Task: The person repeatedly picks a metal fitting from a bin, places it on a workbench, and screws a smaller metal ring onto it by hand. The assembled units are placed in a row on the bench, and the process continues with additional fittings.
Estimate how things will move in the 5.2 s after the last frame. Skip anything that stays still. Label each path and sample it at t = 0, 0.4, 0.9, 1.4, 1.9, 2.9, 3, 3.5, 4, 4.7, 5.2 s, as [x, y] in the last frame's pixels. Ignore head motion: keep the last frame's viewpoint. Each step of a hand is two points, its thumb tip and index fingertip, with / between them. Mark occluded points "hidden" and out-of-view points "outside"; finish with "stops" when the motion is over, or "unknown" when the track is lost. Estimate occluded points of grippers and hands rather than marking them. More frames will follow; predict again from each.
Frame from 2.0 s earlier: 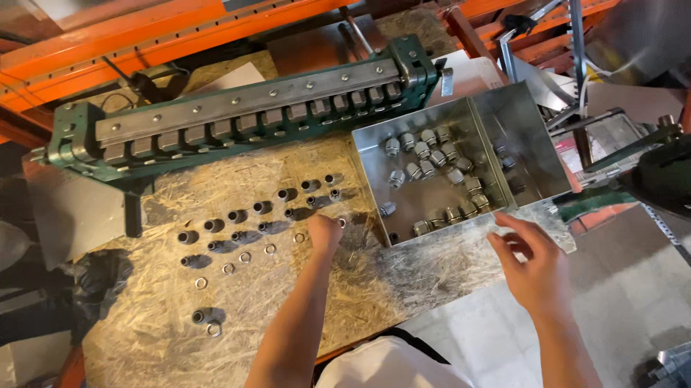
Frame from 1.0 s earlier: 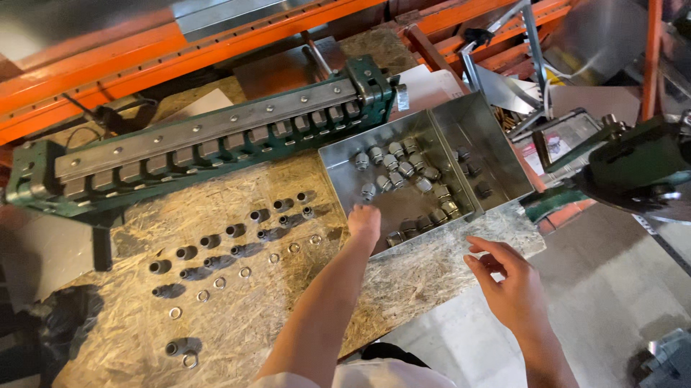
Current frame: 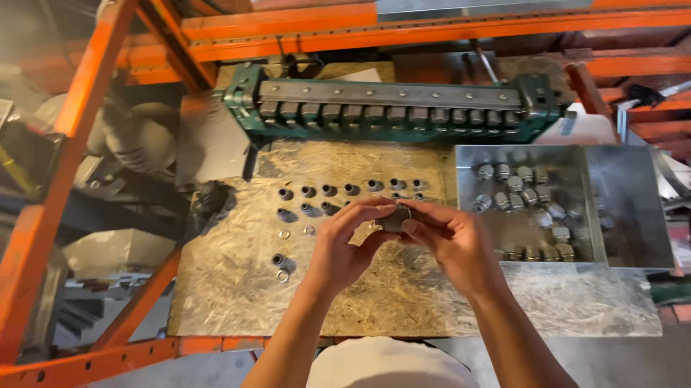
gray threaded fitting body: [403, 218] [386, 211] [394, 197] [383, 202] [381, 224] [394, 234] [395, 233] [395, 236] [398, 231] [396, 233] [450, 238]
gray domed fitting cap: [391, 218] [370, 211] [378, 199] [365, 204] [365, 225] [382, 235] [384, 234] [383, 236] [385, 231] [375, 233] [403, 211]
silver locknut ring: [410, 217] [388, 210] [398, 198] [385, 205] hidden hidden hidden hidden hidden hidden [463, 240]
left hand: [399, 231]/[396, 209] [360, 207]/[366, 222] [378, 212]/[390, 180] [350, 190]/[365, 200] [369, 241]/[372, 211] [379, 245]/[386, 224] [382, 249]/[389, 220] [397, 255]/[384, 201] [389, 230]/[391, 226] [376, 223]/[381, 231] [410, 221]/[413, 209]
right hand: [402, 224]/[400, 200] [381, 221]/[384, 195] [390, 206]/[393, 183] [383, 211]/[387, 190] [376, 235]/[381, 214] [396, 239]/[395, 224] [396, 238]/[399, 223] [394, 247]/[399, 230] [396, 242]/[399, 223] [394, 247]/[397, 226] [460, 246]/[464, 229]

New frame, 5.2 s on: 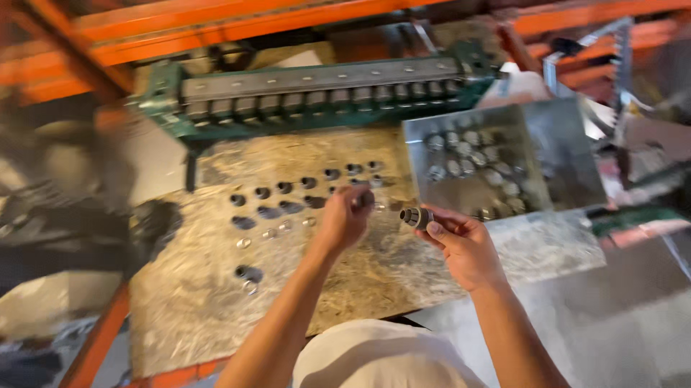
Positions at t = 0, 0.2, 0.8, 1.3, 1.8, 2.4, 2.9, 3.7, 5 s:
gray threaded fitting body: [415, 217] [460, 228] [536, 260] [454, 226] [350, 239] [338, 249] [338, 248] [332, 244] [345, 236]
gray domed fitting cap: [365, 199] [381, 170] [385, 169] stops
silver locknut ring: [426, 219] hidden hidden hidden [362, 236] [351, 245] [355, 245] [353, 240] [364, 232]
left hand: [374, 208]/[374, 195] [389, 178]/[385, 169] [376, 173]/[384, 161] [457, 244]/[461, 202] [360, 249]/[351, 226] [348, 260]/[340, 237] [351, 260]/[341, 237] [346, 253]/[337, 231] [354, 247]/[349, 221]
right hand: [425, 225]/[426, 208] [475, 242]/[476, 229] [552, 276]/[545, 253] [469, 238]/[464, 224] [366, 235]/[360, 220] [358, 249]/[353, 228] [366, 243]/[355, 232] [370, 255]/[354, 206] [368, 240]/[358, 223]

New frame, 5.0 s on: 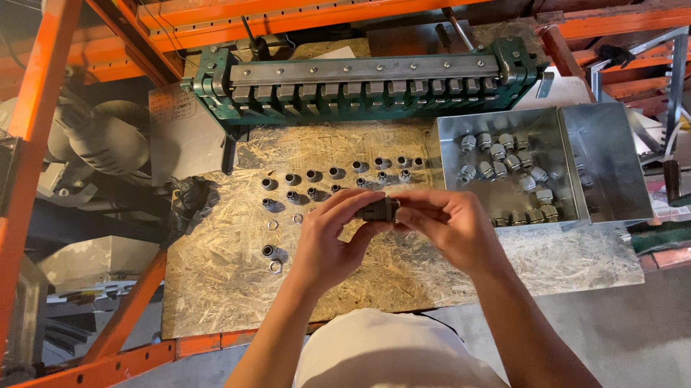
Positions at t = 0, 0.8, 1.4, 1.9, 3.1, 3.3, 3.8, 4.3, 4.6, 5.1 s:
gray threaded fitting body: [377, 210] [405, 188] [413, 182] [419, 176] stops
silver locknut ring: [395, 210] [523, 237] [579, 261] [505, 206] [415, 202] stops
left hand: [386, 220]/[383, 194] [408, 196]/[412, 185] [414, 189]/[417, 179] [474, 211]/[473, 213] [403, 200]/[403, 207] [404, 200]/[399, 206] [413, 212]/[415, 214] [365, 281]/[364, 285] [351, 285]/[352, 292] [356, 283]/[357, 287]
right hand: [398, 218]/[390, 201] [516, 249]/[518, 228] [573, 280]/[568, 260] [488, 237]/[502, 207] [496, 269]/[495, 261] [497, 269]/[496, 259] [491, 253]/[488, 241] [448, 224]/[449, 218] [449, 227]/[446, 218] [448, 220]/[461, 220]

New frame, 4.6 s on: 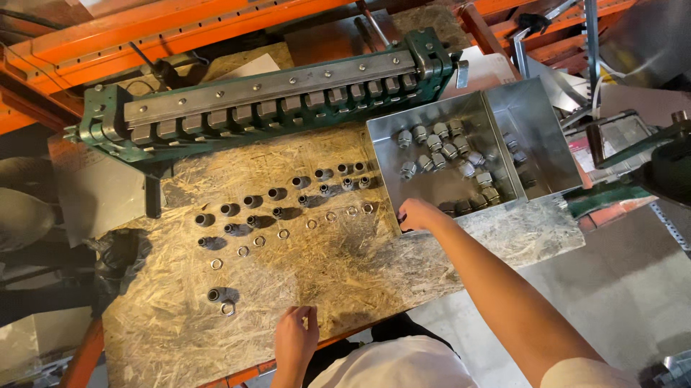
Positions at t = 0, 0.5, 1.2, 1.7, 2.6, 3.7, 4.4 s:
gray threaded fitting body: [403, 222] [403, 220] [376, 227] [297, 268] [204, 280] [206, 273] [214, 268]
gray domed fitting cap: hidden hidden [372, 226] [288, 261] [193, 284] [194, 275] [201, 270]
silver locknut ring: hidden hidden hidden [304, 274] [211, 278] [213, 270] [221, 264]
left hand: [313, 309]/[316, 315] [318, 306]/[320, 309] [347, 269]/[347, 261] [298, 281]/[285, 243] [197, 295]/[179, 276] [191, 292]/[185, 262] [188, 292]/[143, 239]
right hand: [402, 227]/[399, 217] [401, 219]/[413, 218] [380, 230]/[371, 216] [295, 266]/[294, 237] [212, 276]/[214, 256] [218, 279]/[213, 256] [227, 277]/[222, 252]

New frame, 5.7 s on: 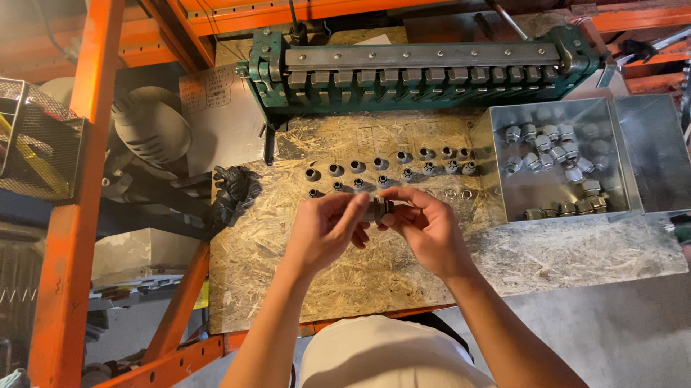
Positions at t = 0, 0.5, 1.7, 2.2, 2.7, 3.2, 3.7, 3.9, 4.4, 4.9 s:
gray threaded fitting body: [381, 208] [382, 209] [393, 217] [419, 234] [386, 207] [332, 199] [346, 213] [341, 211] [332, 213] [334, 212]
gray domed fitting cap: [369, 209] [365, 209] [285, 203] [294, 178] [286, 180] stops
silver locknut ring: [389, 207] [389, 208] [410, 218] [434, 235] [401, 209] [351, 197] [368, 208] [366, 207] [358, 207] [359, 207]
left hand: [368, 198]/[375, 219] [373, 209]/[371, 199] [295, 206]/[284, 192] [292, 181]/[294, 178] [383, 229]/[376, 188] [345, 210]/[334, 183] [367, 227]/[353, 195] [362, 224]/[348, 195] [353, 222]/[339, 194] [349, 224]/[339, 196]
right hand: [385, 220]/[383, 195] [384, 220]/[383, 194] [405, 232]/[404, 206] [431, 249]/[430, 223] [405, 224]/[402, 196] [354, 207]/[350, 185] [379, 211]/[371, 193] [376, 227]/[368, 180] [387, 194]/[374, 170] [370, 203]/[356, 188]

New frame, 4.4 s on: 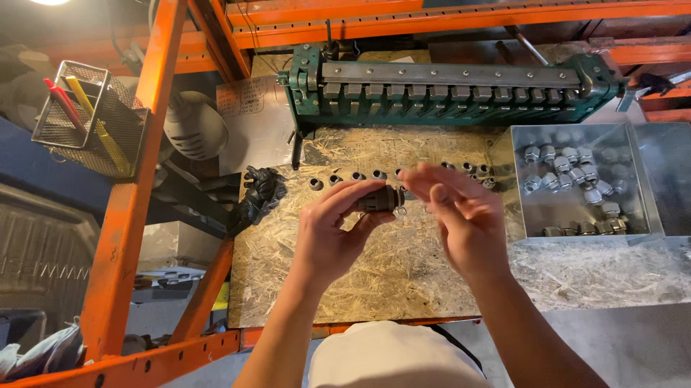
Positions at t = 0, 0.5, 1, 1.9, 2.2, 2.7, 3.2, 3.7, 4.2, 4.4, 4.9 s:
gray threaded fitting body: [378, 199] [377, 201] [376, 200] [382, 203] [382, 205] [376, 204] [311, 203] [319, 204] stops
silver locknut ring: [399, 198] [399, 200] [397, 199] [403, 202] [403, 204] [402, 203] [428, 222] [434, 214] [381, 229] [323, 220] [318, 227]
left hand: [393, 212]/[384, 185] [389, 214]/[383, 187] [389, 213]/[382, 187] [395, 215]/[388, 187] [395, 217]/[389, 189] [388, 219]/[382, 190] [318, 208]/[312, 197] [326, 213]/[299, 185] [380, 226]/[379, 223] [328, 217]/[327, 217] [319, 224]/[310, 229]
right hand: [427, 188]/[414, 166] [409, 197]/[394, 185] [398, 219]/[393, 177] [403, 214]/[395, 190] [404, 204]/[395, 192] [405, 214]/[397, 195] [427, 234]/[419, 211] [436, 229]/[433, 197] [378, 241]/[374, 201] [391, 233]/[388, 204] [454, 243]/[449, 223]

